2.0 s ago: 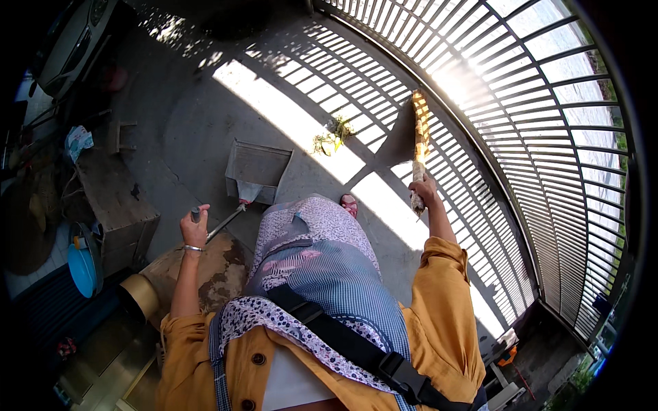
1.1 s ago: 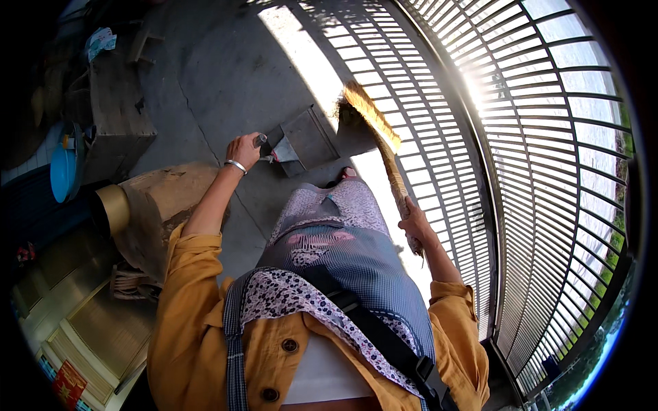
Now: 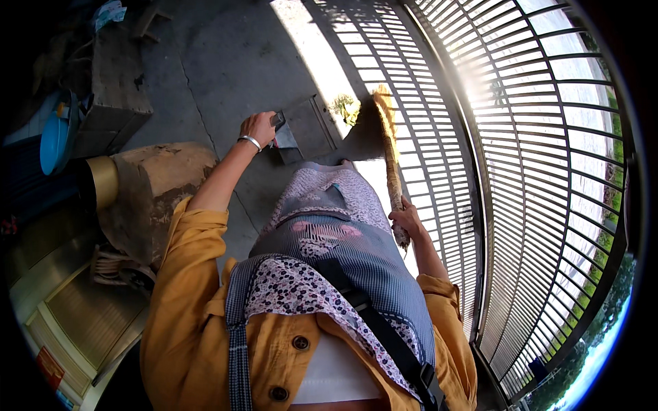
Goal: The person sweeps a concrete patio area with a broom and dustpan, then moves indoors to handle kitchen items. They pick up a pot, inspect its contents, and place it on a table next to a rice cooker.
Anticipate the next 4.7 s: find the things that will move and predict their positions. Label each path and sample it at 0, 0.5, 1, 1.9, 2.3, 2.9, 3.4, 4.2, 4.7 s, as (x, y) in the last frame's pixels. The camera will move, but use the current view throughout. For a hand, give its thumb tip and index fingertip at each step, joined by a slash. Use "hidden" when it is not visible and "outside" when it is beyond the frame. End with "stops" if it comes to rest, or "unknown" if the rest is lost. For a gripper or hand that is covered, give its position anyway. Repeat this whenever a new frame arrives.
straw broom: (390, 149) (370, 157) (354, 163) (351, 170) (361, 139) (363, 150) (347, 163) (327, 195) (323, 184)
long-handled metal dustpan: (303, 130) (302, 134) (297, 140) (286, 134) (284, 138) (283, 141) (279, 142) (263, 152) (257, 158)
pile of green leaf scraps: (344, 109) (313, 123) hidden hidden (283, 146) (283, 146) (283, 146) hidden hidden
left hand: (271, 122)/(273, 119) (276, 117)/(278, 112) (275, 115)/(276, 110) (264, 123)/(266, 118) (261, 127)/(262, 123) (257, 130)/(259, 128) (258, 132)/(260, 126) (247, 141)/(247, 137) (240, 150)/(239, 147)
right hand: (392, 215)/(403, 200) (407, 230)/(410, 205) (391, 230)/(385, 204) (405, 269)/(404, 236) (383, 208)/(385, 182) (385, 219)/(392, 206) (369, 224)/(379, 198) (358, 277)/(368, 245) (357, 253)/(361, 221)

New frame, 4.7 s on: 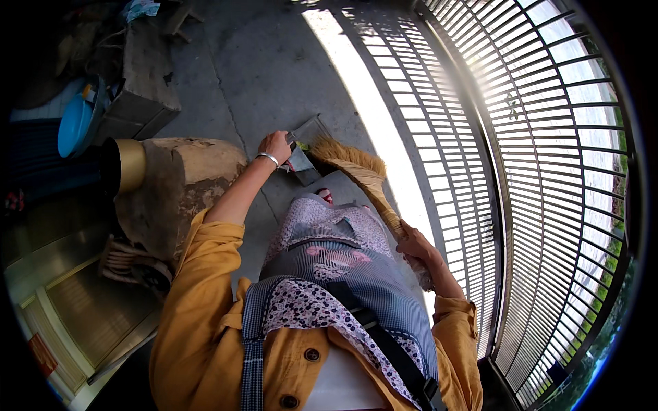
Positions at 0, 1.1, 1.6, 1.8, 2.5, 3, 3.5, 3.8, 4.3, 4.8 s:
straw broom: (369, 181) (388, 144) (377, 182) (403, 197) (365, 175) (364, 164) (401, 163) (412, 167) (449, 222) (447, 273)
long-handled metal dustpan: (306, 150) (299, 158) (293, 159) (292, 166) (292, 171) (279, 170) (291, 134) (314, 120) (351, 158) (347, 178)
pile of green leaf scraps: hidden (300, 163) (293, 164) (291, 170) (290, 175) (288, 181) (287, 143) (311, 132) hidden hidden
left hand: (289, 140)/(288, 138) (270, 154)/(265, 155) (261, 168)/(260, 169) (259, 174)/(257, 174) (256, 178)/(254, 175) (251, 173)/(256, 170) (235, 201)/(238, 200) (242, 178)/(246, 178) (268, 158)/(268, 159) (274, 151)/(274, 147)
right hand: (402, 249)/(404, 219) (391, 192)/(398, 174) (412, 261)/(418, 230) (408, 263)/(422, 242) (376, 240)/(389, 216) (394, 237)/(403, 208) (411, 216)/(412, 207) (414, 228)/(417, 215) (422, 250)/(421, 247) (416, 274)/(414, 276)

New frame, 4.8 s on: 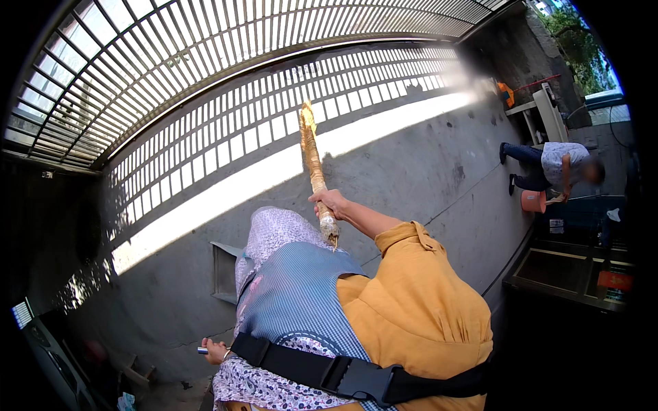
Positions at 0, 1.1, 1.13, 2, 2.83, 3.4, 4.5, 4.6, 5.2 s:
straw broom: (313, 159) (230, 179) (222, 181) (120, 236) (102, 291) (98, 318) (102, 339) (102, 343) (108, 361)
long-handled metal dustpan: (226, 272) (175, 283) (173, 286) (141, 344) (125, 372) (128, 380) (146, 394) (145, 396) (143, 406)
left hand: (206, 338)/(203, 337) (173, 329)/(171, 328) (172, 330)/(170, 329) (155, 362)/(154, 362) (137, 385)/(137, 384) (140, 404)/(140, 405) outside outside outside
right hand: (312, 200)/(316, 200) (246, 229)/(250, 227) (240, 231)/(243, 229) (119, 236)/(123, 237) (92, 296)/(94, 293) (84, 322)/(85, 319) (93, 353)/(93, 351) (92, 359)/(94, 357) (102, 383)/(103, 381)

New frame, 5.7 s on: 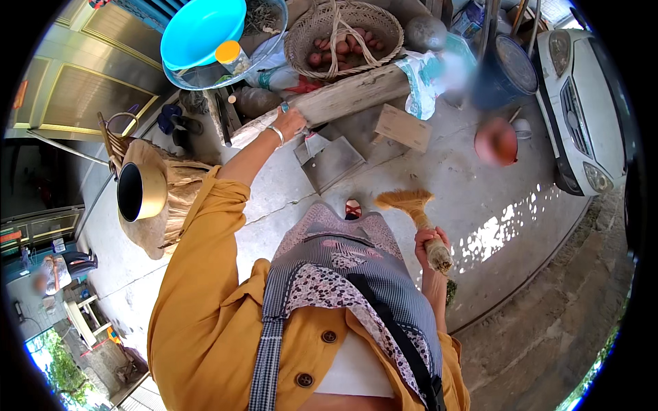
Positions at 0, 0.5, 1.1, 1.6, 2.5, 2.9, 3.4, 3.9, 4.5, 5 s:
straw broom: (419, 218) (430, 190) (405, 155) (386, 129) (377, 115) (377, 115) (377, 115) (377, 115) (377, 115) hidden
long-handled metal dustpan: (327, 161) (325, 164) (313, 160) (313, 160) (313, 165) (316, 168) (321, 165) (321, 165) hidden hidden
left hand: (293, 130)/(295, 131) (307, 128)/(313, 125) (277, 247)/(274, 234) (287, 274)/(281, 263) (279, 287)/(274, 279) (286, 303)/(282, 296) (273, 293)/(270, 286) (266, 318)/(263, 313) (280, 321)/(277, 319) (232, 313)/(228, 312)
right hand: (438, 227)/(431, 227) (454, 174)/(448, 173) (396, 110)/(387, 107) (348, 99)/(344, 106) (298, 111)/(298, 119) (310, 107)/(311, 116) (339, 189)/(344, 193) (318, 208)/(321, 204) (154, 201)/(173, 198) (149, 210)/(152, 205)

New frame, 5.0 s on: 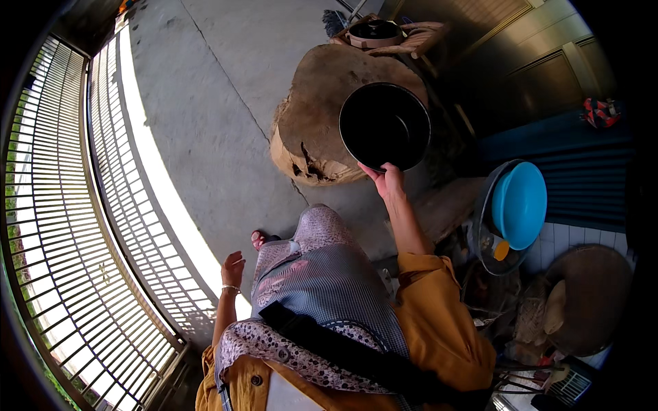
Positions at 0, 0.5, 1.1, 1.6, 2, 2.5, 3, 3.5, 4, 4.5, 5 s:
gold pot with black interior: (385, 126) (307, 122) (239, 138) (229, 168) (233, 175) (234, 178) (231, 189) (231, 193) (207, 196) (205, 193) (227, 176)
left hand: (242, 262)/(240, 253) (218, 219)/(219, 207) (182, 179)/(189, 164) (169, 176)/(191, 172) (186, 178)/(196, 176) (153, 180)/(171, 176) (168, 183)/(187, 181) (172, 195)/(190, 186) (163, 196)/(176, 193) (157, 200)/(169, 194) (167, 200)/(183, 187)
right hand: (381, 163)/(379, 154) (328, 172)/(331, 160) (287, 181)/(292, 160) (262, 213)/(290, 162) (276, 187)/(270, 165) (297, 170)/(294, 152) (298, 160)/(275, 140) (289, 157)/(275, 134) (198, 234)/(220, 165) (220, 205)/(228, 146) (272, 185)/(294, 142)

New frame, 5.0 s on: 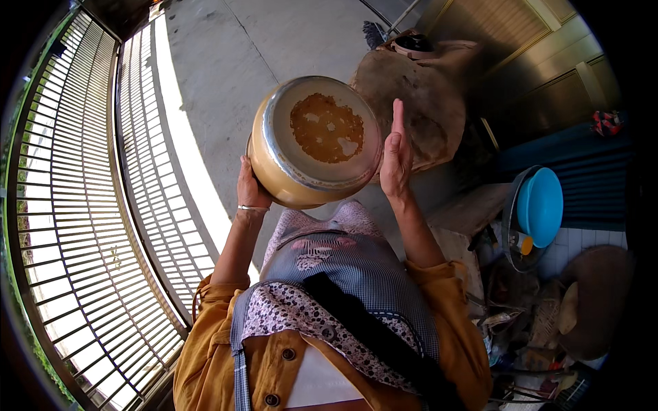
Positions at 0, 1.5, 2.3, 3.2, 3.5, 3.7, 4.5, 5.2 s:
gold pot with black interior: (314, 142) (297, 150) (237, 142) (220, 105) (213, 106) (215, 85) (229, 68) (289, 16)
left hand: (244, 157)/(262, 147) (245, 176)/(238, 157) (257, 170)/(251, 158) (201, 102)/(201, 105) (201, 100)/(199, 102) (206, 78)/(204, 80) (219, 59)/(215, 63) (278, 4)/(269, 7)
right hand: (409, 132)/(409, 109) (371, 151)/(349, 146) (321, 130)/(307, 134) (316, 51)/(307, 63) (331, 35)/(324, 45) (335, 28)/(328, 38) (409, 41)/(413, 35) (417, 43)/(416, 43)

